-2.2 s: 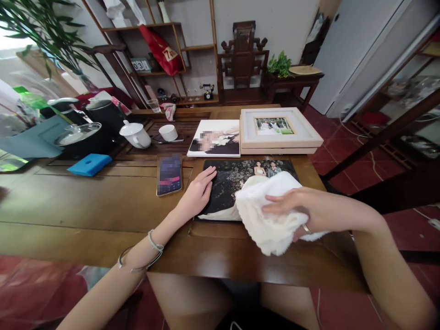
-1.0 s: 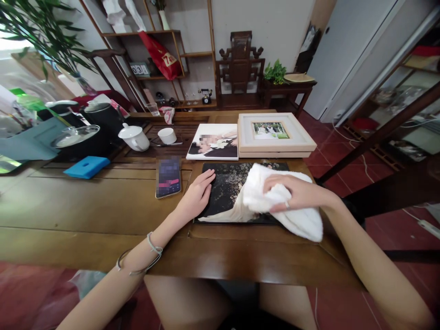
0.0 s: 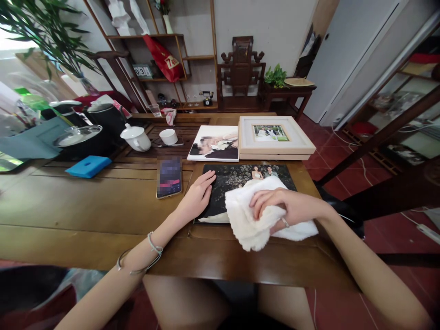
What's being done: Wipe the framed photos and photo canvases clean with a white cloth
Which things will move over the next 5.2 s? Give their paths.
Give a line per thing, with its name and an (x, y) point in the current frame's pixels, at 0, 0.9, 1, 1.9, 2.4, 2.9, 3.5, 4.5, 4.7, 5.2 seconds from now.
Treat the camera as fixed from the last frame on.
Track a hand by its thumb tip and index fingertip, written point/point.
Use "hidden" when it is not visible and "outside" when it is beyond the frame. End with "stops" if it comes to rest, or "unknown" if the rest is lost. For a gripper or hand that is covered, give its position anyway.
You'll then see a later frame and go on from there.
white cloth: (265, 211) (266, 182) (267, 182) (254, 174) (250, 190) (245, 197) (238, 193) (231, 172) (254, 179) (239, 206)
right hand: (272, 237)/(259, 222) (255, 191)/(251, 175) (255, 191)/(253, 174) (249, 186)/(244, 172) (251, 208)/(240, 193) (249, 220)/(235, 205) (243, 215)/(231, 198) (224, 175)/(223, 172) (248, 181)/(242, 174) (255, 227)/(229, 210)

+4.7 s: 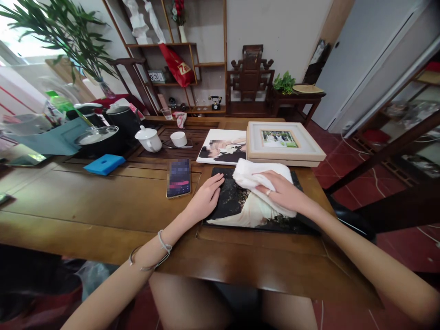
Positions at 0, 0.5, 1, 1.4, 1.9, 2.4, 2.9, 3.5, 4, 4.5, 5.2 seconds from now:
white cloth: (263, 183) (247, 210) (276, 183) (272, 193) (296, 221) (282, 178) (273, 201) (281, 218) (267, 176) (260, 196) (248, 210)
right hand: (256, 185)/(251, 178) (264, 232)/(237, 213) (272, 200)/(260, 184) (267, 212)/(254, 201) (297, 247)/(287, 229) (284, 195)/(277, 188) (279, 219)/(269, 210) (288, 237)/(273, 228) (271, 193)/(255, 179) (265, 208)/(247, 199) (244, 225)/(236, 210)

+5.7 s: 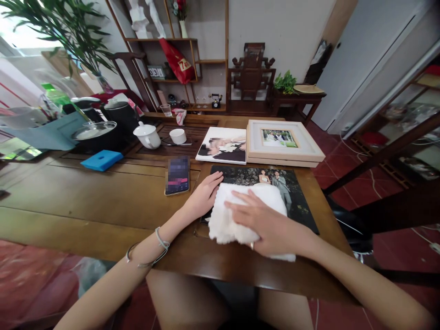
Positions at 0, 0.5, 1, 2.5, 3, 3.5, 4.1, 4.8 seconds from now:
white cloth: (245, 214) (260, 186) (233, 171) (244, 217) (271, 193) (275, 179) (275, 186) (275, 189)
right hand: (252, 239)/(235, 228) (258, 201)/(244, 189) (226, 166)/(222, 165) (260, 233)/(234, 227) (266, 205)/(259, 198) (271, 185)/(267, 176) (274, 197)/(266, 189) (272, 199)/(265, 193)

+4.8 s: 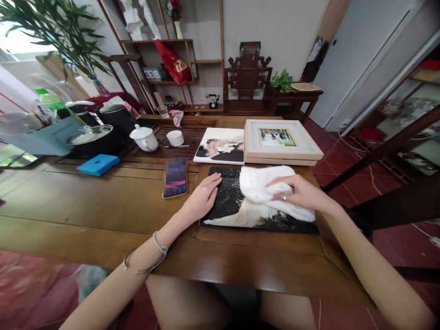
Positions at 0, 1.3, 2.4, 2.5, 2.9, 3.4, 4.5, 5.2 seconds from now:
white cloth: (273, 189) (247, 221) (254, 181) (251, 184) (243, 218) (240, 212) (253, 183) (248, 194)
right hand: (271, 199)/(263, 193) (260, 235)/(244, 232) (248, 192)/(242, 181) (248, 204)/(236, 191) (245, 238)/(226, 222) (249, 237)/(226, 220) (259, 205)/(242, 192) (258, 216)/(238, 202)

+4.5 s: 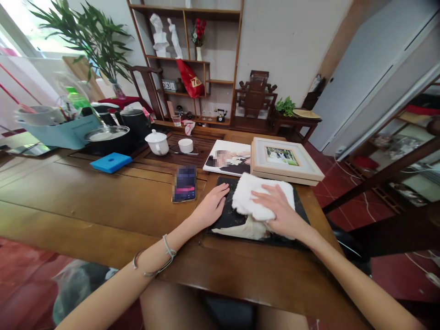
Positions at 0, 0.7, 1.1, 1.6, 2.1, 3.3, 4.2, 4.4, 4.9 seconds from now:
white cloth: (261, 196) (257, 206) (259, 200) (255, 236) (277, 200) (273, 198) (286, 194) (281, 212) (276, 195)
right hand: (266, 219)/(251, 204) (265, 229)/(247, 213) (265, 218)/(249, 204) (268, 255)/(251, 247) (272, 213)/(265, 203) (269, 210)/(262, 195) (282, 202)/(276, 191) (284, 229)/(275, 221) (263, 201)/(261, 191)

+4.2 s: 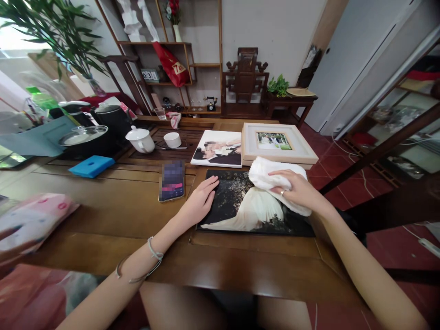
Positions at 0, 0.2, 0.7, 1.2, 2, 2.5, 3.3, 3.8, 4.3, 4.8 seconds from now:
white cloth: (278, 182) (272, 201) (266, 184) (245, 211) (256, 189) (242, 209) (260, 182) (243, 217) (247, 204) (262, 179)
right hand: (274, 189)/(267, 178) (276, 218)/(265, 210) (253, 191)/(252, 181) (242, 227)/(234, 215) (256, 211)/(241, 199) (262, 225)/(235, 219) (259, 187)/(248, 176) (256, 232)/(233, 219) (258, 223)/(237, 213) (258, 191)/(249, 176)

